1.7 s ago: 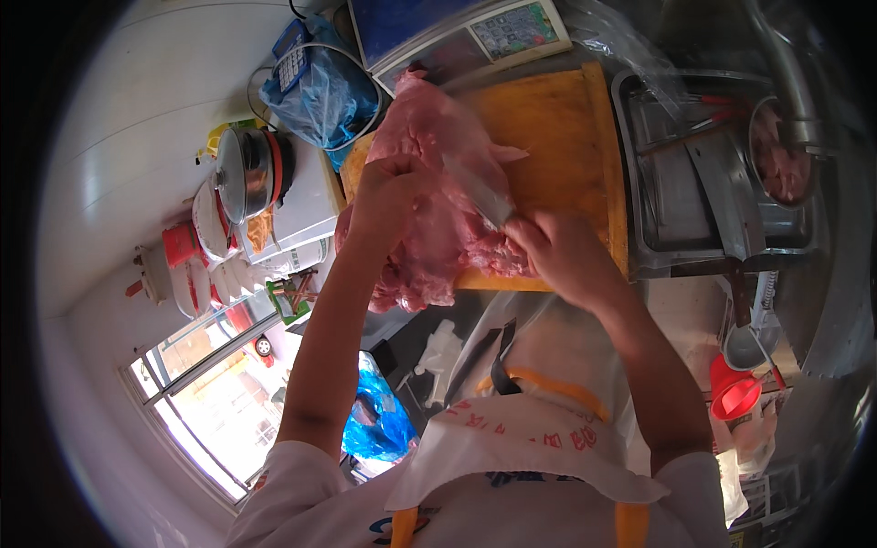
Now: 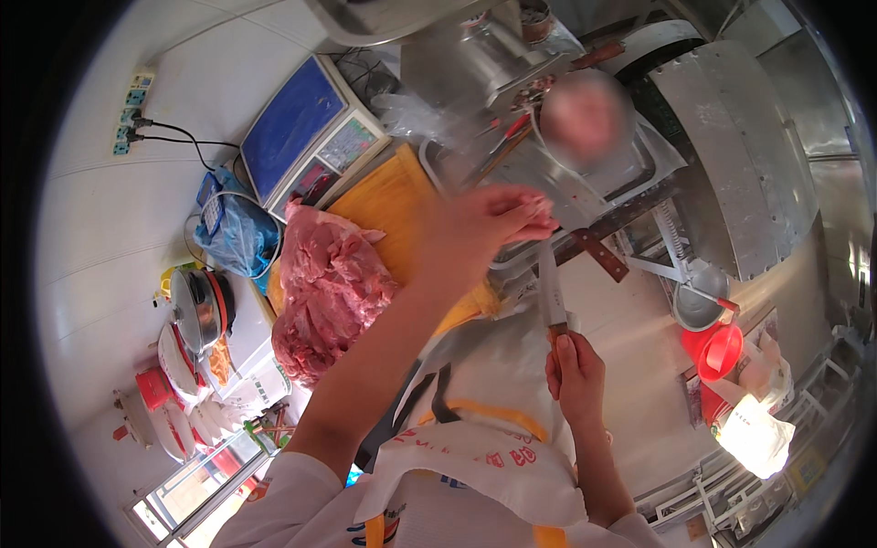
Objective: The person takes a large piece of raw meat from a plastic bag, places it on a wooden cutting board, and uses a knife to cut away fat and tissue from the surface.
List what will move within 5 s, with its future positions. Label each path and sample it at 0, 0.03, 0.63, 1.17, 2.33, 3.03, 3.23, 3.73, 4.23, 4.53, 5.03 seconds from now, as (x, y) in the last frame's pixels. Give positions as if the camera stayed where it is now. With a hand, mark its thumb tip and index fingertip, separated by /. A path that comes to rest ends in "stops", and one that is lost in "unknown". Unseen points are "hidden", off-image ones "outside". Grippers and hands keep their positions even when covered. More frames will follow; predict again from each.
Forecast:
pointed knife with wooden handle: (552, 295) (558, 296) (589, 295) (578, 275) (423, 267) (389, 270) (386, 273) (396, 271) (401, 273) stops
large piece of raw meat: (329, 288) (329, 288) (329, 288) (329, 288) (314, 300) (323, 296) stops
small fatty meat trimming: (540, 214) (556, 211) (576, 126) hidden hidden hidden hidden hidden hidden hidden hidden
left hand: (534, 206)/(544, 198) (552, 195)/(558, 189) (551, 140)/(562, 133) (444, 246)/(438, 218) (335, 271)/(345, 269) (347, 266)/(351, 264) (346, 267)/(345, 267) (345, 267)/(339, 272) stops
right hand: (563, 337)/(548, 340) (568, 339)/(553, 342) (595, 341)/(578, 340) (589, 317)/(570, 323) (453, 295)/(454, 301) (420, 289)/(419, 273) (419, 290)/(422, 283) (425, 281)/(428, 279) (431, 279)/(437, 280) stops

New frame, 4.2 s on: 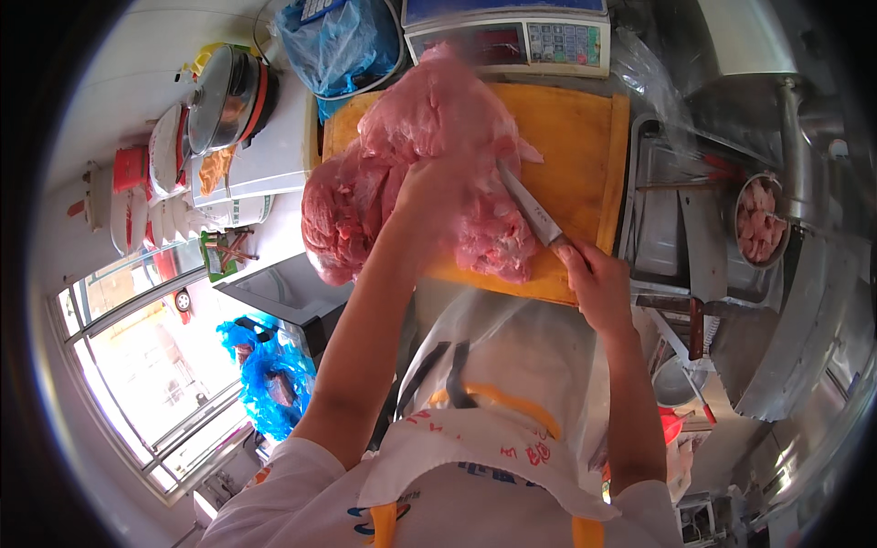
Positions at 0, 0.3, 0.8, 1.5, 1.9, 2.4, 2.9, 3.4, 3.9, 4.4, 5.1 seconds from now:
pointed knife with wooden handle: (532, 212) (533, 209) (532, 217) (538, 216) (538, 215) (539, 220) (581, 233) (626, 231) (625, 212) (635, 222) (628, 213)
large piece of raw meat: (423, 173) (425, 170) (425, 170) (427, 168) (428, 168) (427, 168) (425, 170) (417, 177) (409, 184) (412, 181) (424, 182)
left hand: (480, 169)/(472, 172) (480, 161)/(465, 166) (477, 161)/(465, 167) (472, 159)/(455, 166) (472, 160)/(452, 166) (476, 158)/(453, 164) (481, 170)/(483, 166) (518, 254)/(504, 207) (548, 215)/(522, 159) (553, 215)/(555, 190) (437, 107)/(432, 101)
right hand: (565, 245)/(562, 245) (566, 248)/(563, 245) (571, 251)/(568, 248) (575, 250)/(571, 249) (573, 249)/(572, 246) (569, 259)/(570, 253) (602, 279)/(602, 271) (635, 285)/(629, 274) (639, 268)/(629, 262) (648, 272)/(636, 268) (637, 263)/(626, 259)

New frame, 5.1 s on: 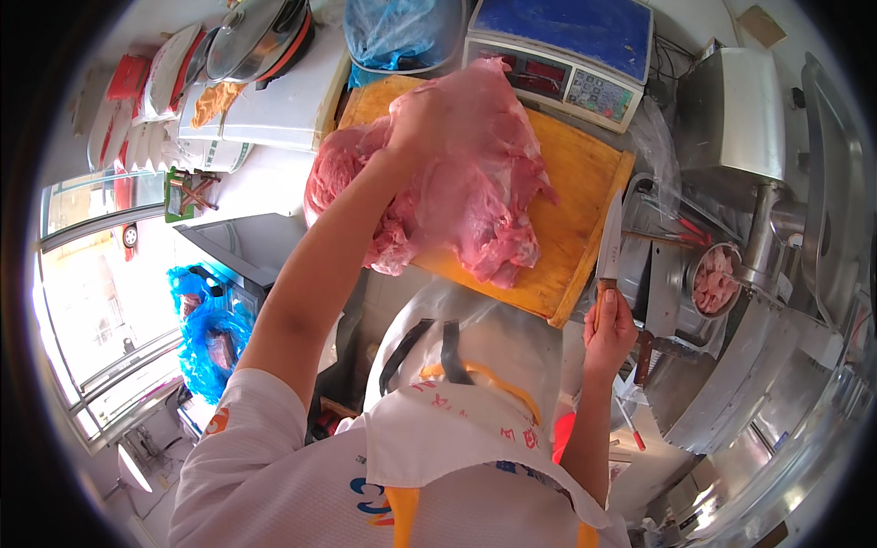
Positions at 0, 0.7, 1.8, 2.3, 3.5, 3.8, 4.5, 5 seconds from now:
pointed knife with wooden handle: (610, 251) (604, 254) (598, 256) (567, 261) (506, 229) (506, 233) (497, 254) (482, 230)
large piece of raw meat: (438, 178) (439, 176) (435, 174) (441, 174) (418, 166) (431, 171) stops
left hand: (478, 116)/(474, 109) (503, 198)/(514, 178) (518, 216)/(529, 200) (503, 208)/(502, 197) (477, 182)/(474, 176) (485, 201)/(478, 201) (461, 205)/(458, 208) (456, 209)/(456, 208)
right hand: (610, 293)/(599, 288) (602, 297)/(592, 291) (599, 302)/(588, 295) (570, 308)/(560, 300) (508, 277)/(510, 268) (498, 277)/(504, 270) (497, 303)/(501, 291) (482, 273)/(491, 268)

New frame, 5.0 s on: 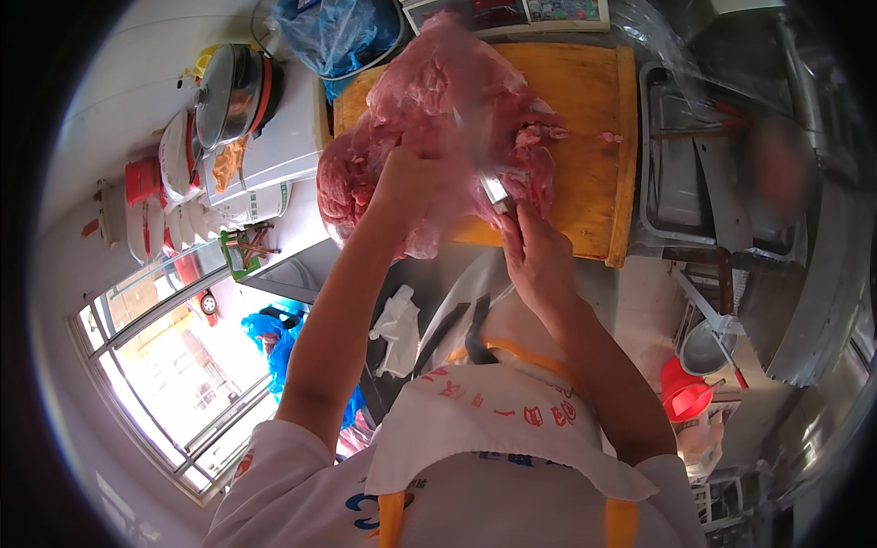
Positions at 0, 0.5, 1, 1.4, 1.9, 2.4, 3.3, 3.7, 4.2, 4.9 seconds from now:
pointed knife with wooden handle: (491, 184) (485, 208) (557, 197) (650, 215) (656, 218) (610, 190) (618, 203) (582, 179) (582, 179) (586, 232)
large piece of raw meat: (438, 142) (437, 145) (442, 143) (439, 137) (439, 137) (442, 145) (465, 144) (466, 143) (474, 147) (478, 143)
left hand: (459, 172)/(460, 171) (445, 177)/(445, 174) (447, 179)/(455, 172) (597, 127)/(584, 123) (582, 121)/(566, 118) (452, 111)/(463, 100) (585, 101)/(577, 101) (618, 121)/(611, 119) (621, 132)/(615, 126) (614, 93)/(605, 98)
right hand: (505, 229)/(515, 220) (495, 249)/(508, 232) (571, 262)/(571, 251) (639, 272)/(633, 266) (648, 274)/(638, 270) (615, 249)/(605, 247) (624, 262)/(619, 262) (582, 232)/(602, 214) (580, 220)/(591, 222) (585, 279)/(600, 282)

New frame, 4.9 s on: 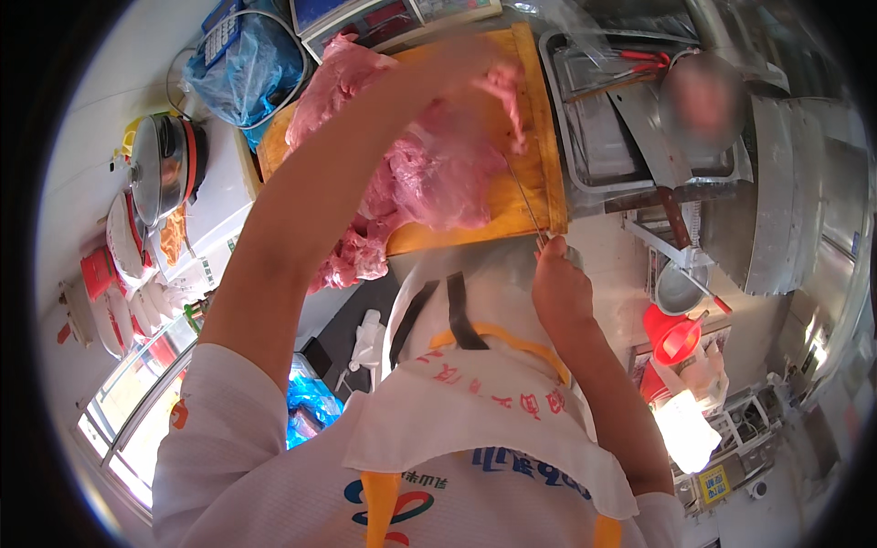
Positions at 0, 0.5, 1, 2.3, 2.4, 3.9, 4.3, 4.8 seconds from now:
pointed knife with wooden handle: (528, 208) (549, 195) (566, 182) (552, 219) (554, 221) (494, 151) (477, 145) (489, 146)
large piece of raw meat: (388, 162) (388, 162) (388, 162) (388, 162) (388, 162) (353, 170) (361, 170) (361, 170)
long strip of trimmed meat: (508, 101) (519, 43) (495, 45) stops
left hand: (523, 69)/(516, 76) (511, 48)/(493, 49) (535, 58)/(503, 63) (669, 132)/(674, 116) (671, 147)/(678, 129) (407, 166)/(403, 140) (436, 202)/(419, 158) (415, 203)/(388, 162)
right hand: (538, 253)/(553, 252) (548, 252)/(569, 250) (557, 238)/(578, 236) (547, 261)/(562, 259) (546, 260)/(560, 259) (498, 214)/(506, 219) (488, 208)/(499, 216) (492, 209)/(505, 216)

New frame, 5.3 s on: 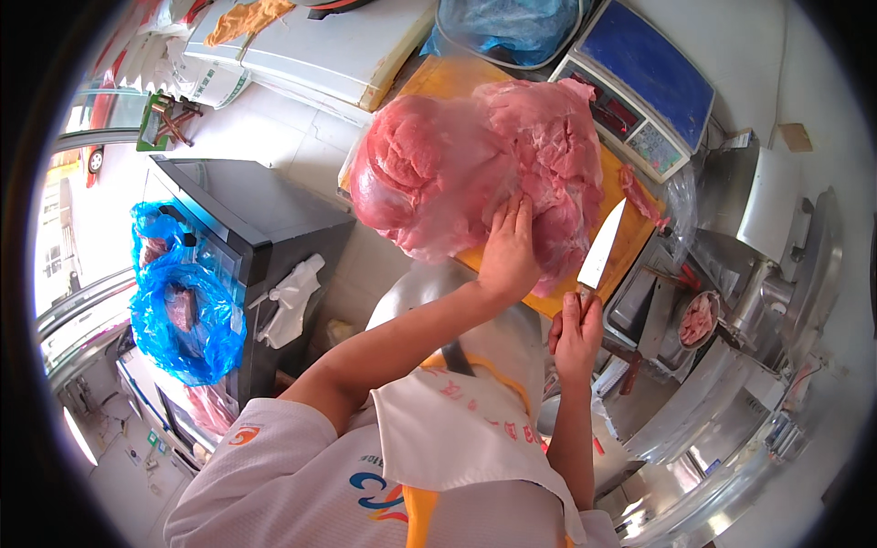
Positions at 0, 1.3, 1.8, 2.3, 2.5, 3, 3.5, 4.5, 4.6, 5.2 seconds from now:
pointed knife with wooden handle: (599, 256) (599, 250) (611, 261) (609, 257) (599, 253) (611, 253) (617, 258) (507, 248) (502, 240) (445, 193)
left hand: (523, 249)/(523, 200) (527, 192)/(540, 168) (506, 210)/(530, 185) (493, 228)/(491, 176) (484, 234)/(495, 187) (424, 173)/(397, 120) (372, 137)/(372, 106) (439, 175)/(452, 168) (440, 166)/(445, 163) (418, 154)/(415, 149)
right hand: (570, 295)/(570, 308) (570, 291)/(567, 299) (582, 298)/(578, 308) (582, 293)/(580, 301) (575, 291)/(573, 298) (587, 290)/(583, 298) (590, 291)/(587, 300) (470, 285)/(470, 301) (464, 281)/(466, 297) (426, 229)/(423, 238)

